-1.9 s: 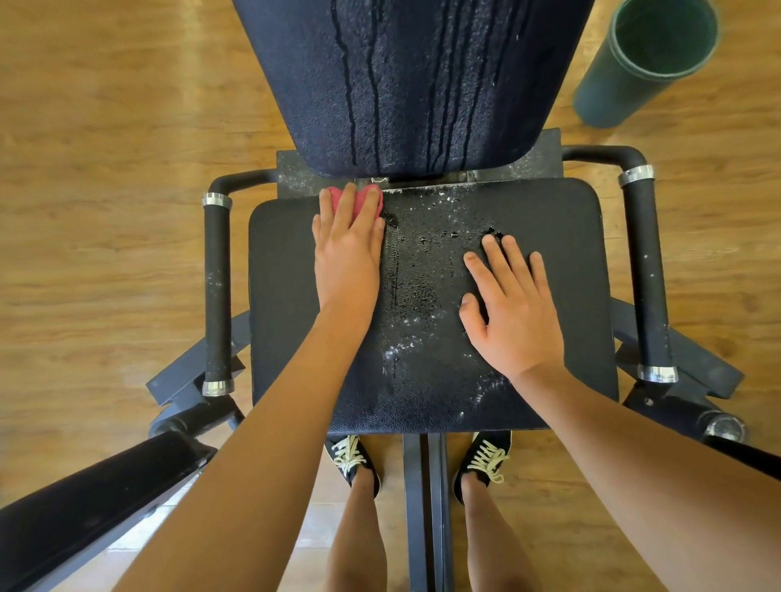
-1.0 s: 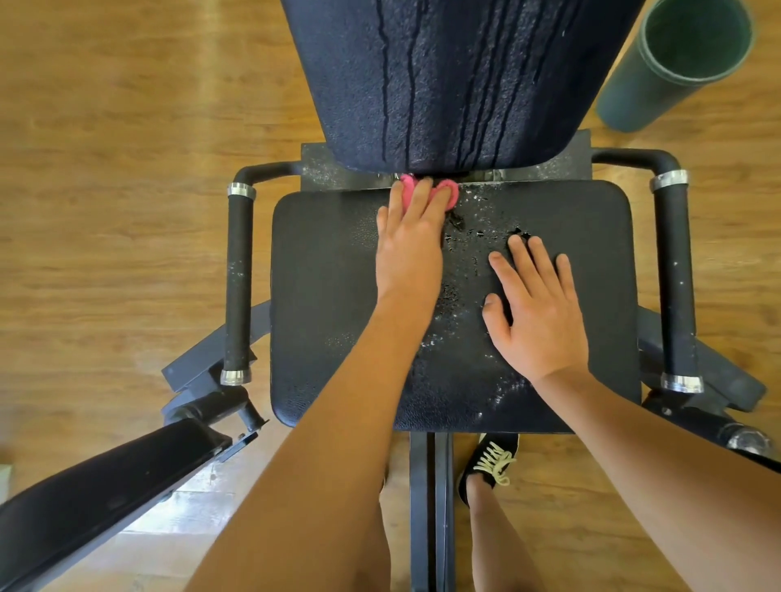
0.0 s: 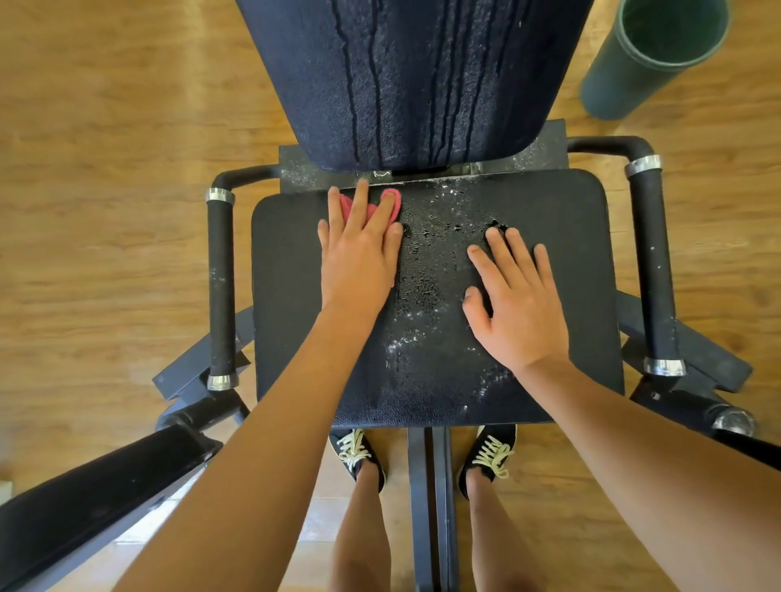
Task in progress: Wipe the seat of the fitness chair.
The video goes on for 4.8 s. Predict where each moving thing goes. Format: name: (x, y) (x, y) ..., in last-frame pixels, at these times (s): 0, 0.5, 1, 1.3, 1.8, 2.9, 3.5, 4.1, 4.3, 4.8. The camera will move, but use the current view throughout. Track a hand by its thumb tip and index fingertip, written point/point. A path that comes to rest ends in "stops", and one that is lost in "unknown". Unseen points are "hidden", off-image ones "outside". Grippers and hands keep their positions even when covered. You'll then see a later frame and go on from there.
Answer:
pink cleaning cloth: (370, 214) (376, 254) (370, 261) (370, 255) (374, 330) (376, 300) (391, 207) (389, 237) (385, 209) (386, 258)
left hand: (390, 223)/(387, 193) (389, 273)/(384, 237) (379, 281)/(378, 243) (382, 270)/(377, 234) (381, 354)/(381, 310) (386, 319)/(384, 279) (405, 217)/(397, 183) (402, 253)/(400, 219) (404, 219)/(399, 186) (397, 280)/(399, 234)

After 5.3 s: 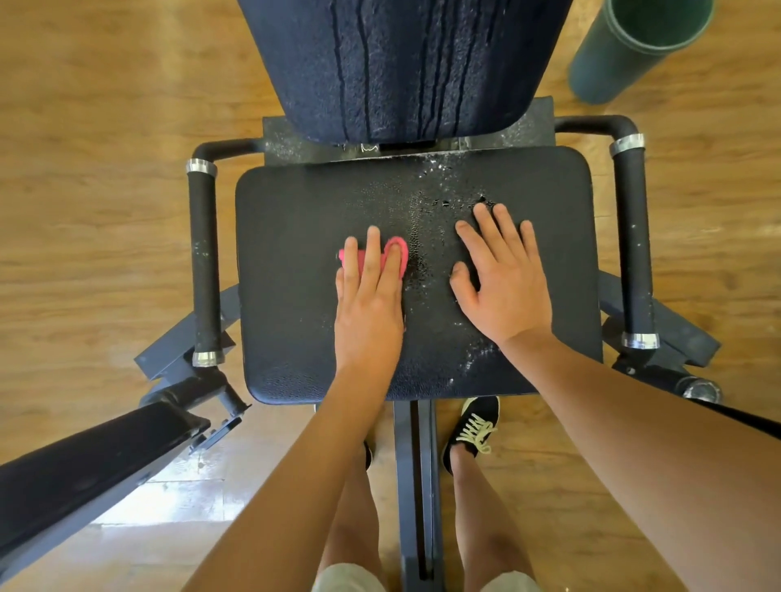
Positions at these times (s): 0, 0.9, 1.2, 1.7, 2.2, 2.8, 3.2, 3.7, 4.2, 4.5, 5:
pink cleaning cloth: (375, 262) (378, 289) (377, 286) (378, 325) (390, 198) (397, 183) (398, 209) (399, 254) (400, 202) (404, 271) (398, 244)
left hand: (385, 286)/(389, 243) (394, 305)/(391, 273) (398, 291)/(390, 259) (396, 327)/(388, 295) (407, 197)/(401, 164) (413, 190)/(409, 166) (412, 214)/(408, 188) (416, 296)/(413, 233) (414, 212)/(413, 180) (418, 286)/(419, 254) (412, 280)/(416, 224)
right hand: (464, 257)/(466, 219) (464, 257)/(467, 221) (464, 257)/(465, 220) (464, 257)/(466, 220) (464, 259)/(466, 221) (465, 257)/(466, 222) (520, 261)/(531, 220) stops

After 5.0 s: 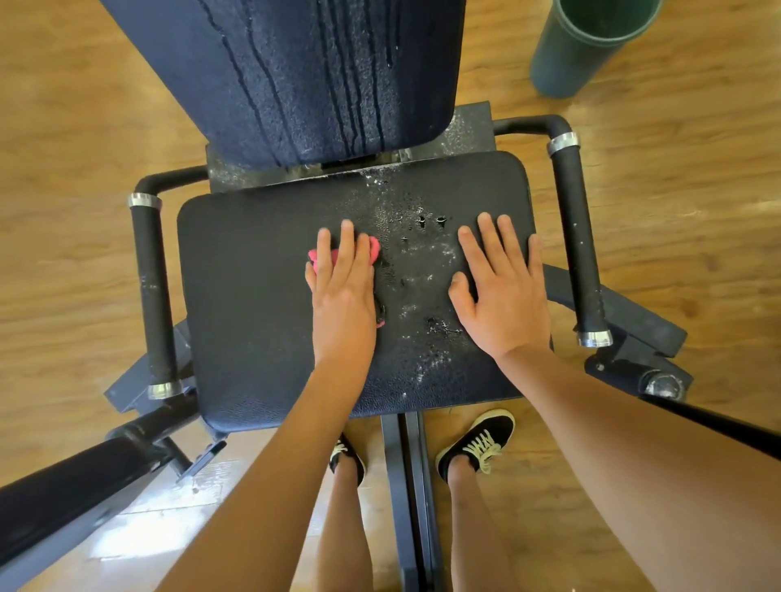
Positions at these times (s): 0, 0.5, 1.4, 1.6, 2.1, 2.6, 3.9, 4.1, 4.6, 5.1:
pink cleaning cloth: (344, 261) (344, 267) (348, 227) (343, 194) (355, 192) (363, 230) (377, 310) (375, 274) (382, 305) (386, 347)
left hand: (363, 295)/(359, 240) (356, 279)/(355, 244) (361, 242)/(350, 202) (353, 196)/(341, 166) (365, 199)/(367, 170) (384, 268)/(377, 203) (388, 324)/(389, 289) (387, 284)/(383, 253) (390, 322)/(389, 279) (396, 377)/(391, 324)

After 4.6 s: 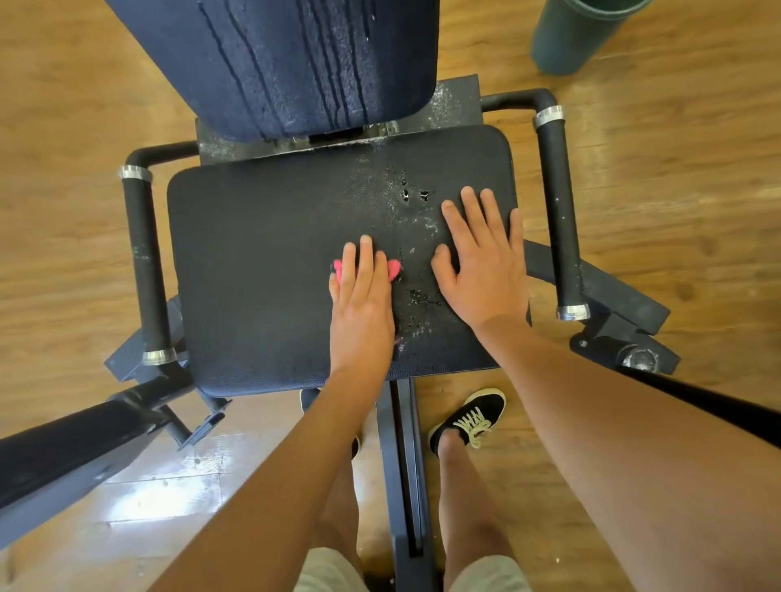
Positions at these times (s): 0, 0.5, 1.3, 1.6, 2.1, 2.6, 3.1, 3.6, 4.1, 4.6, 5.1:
pink cleaning cloth: (366, 278) (370, 319) (351, 162) (365, 154) (373, 203) (377, 189) (379, 178) (377, 252) (380, 302) (377, 279) (392, 326)
left hand: (374, 294)/(373, 253) (380, 349)/(374, 297) (363, 166)/(366, 143) (378, 159)/(384, 136) (384, 228)/(389, 181) (396, 191)/(391, 161) (393, 178)/(385, 149) (390, 260)/(385, 225) (388, 316)/(395, 277) (390, 287)/(388, 249) (395, 303)/(388, 269)

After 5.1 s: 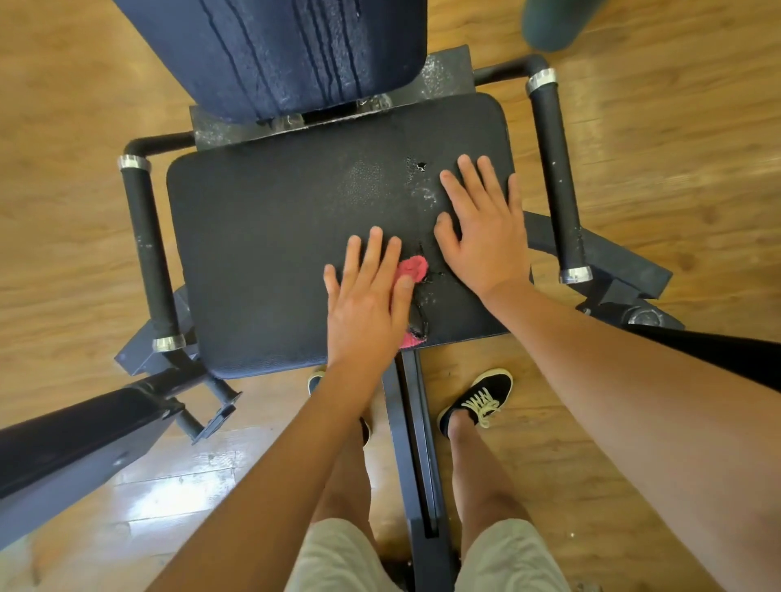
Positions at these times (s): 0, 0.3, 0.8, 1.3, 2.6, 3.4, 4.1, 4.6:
pink cleaning cloth: (398, 297) (390, 307) (388, 299) (423, 156) (430, 132) (427, 175) (423, 169) (424, 235)
left hand: (400, 273)/(390, 241) (319, 237)/(308, 203) (306, 213)/(290, 178) stops
right hand: (449, 211)/(452, 171) (417, 234)/(418, 207) (378, 284)/(368, 258) (408, 149)/(408, 119) (407, 133)/(417, 95) (408, 179)/(414, 139) (403, 171)/(410, 131) (404, 238)/(410, 201)

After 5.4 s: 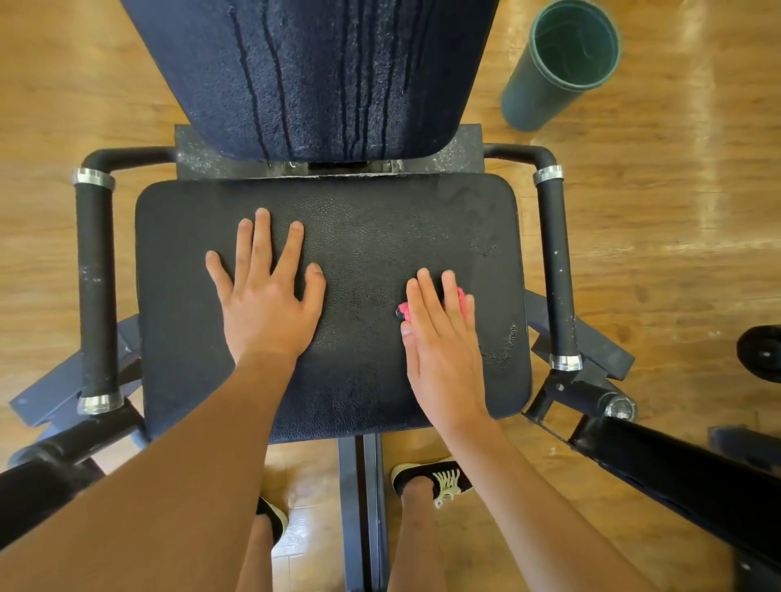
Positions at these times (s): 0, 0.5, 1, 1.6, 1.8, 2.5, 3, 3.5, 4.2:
pink cleaning cloth: (433, 314) (458, 192) (459, 223) (460, 281) (462, 238) (460, 288) (464, 337) (486, 184) (490, 185)
right hand: (414, 319)/(418, 280) (438, 191)/(442, 156) (438, 221)/(444, 185) (440, 284)/(445, 246) (441, 244)/(449, 206) (441, 293)/(447, 255) (445, 342)/(449, 303) (465, 178)/(471, 144) (469, 182)/(480, 145)

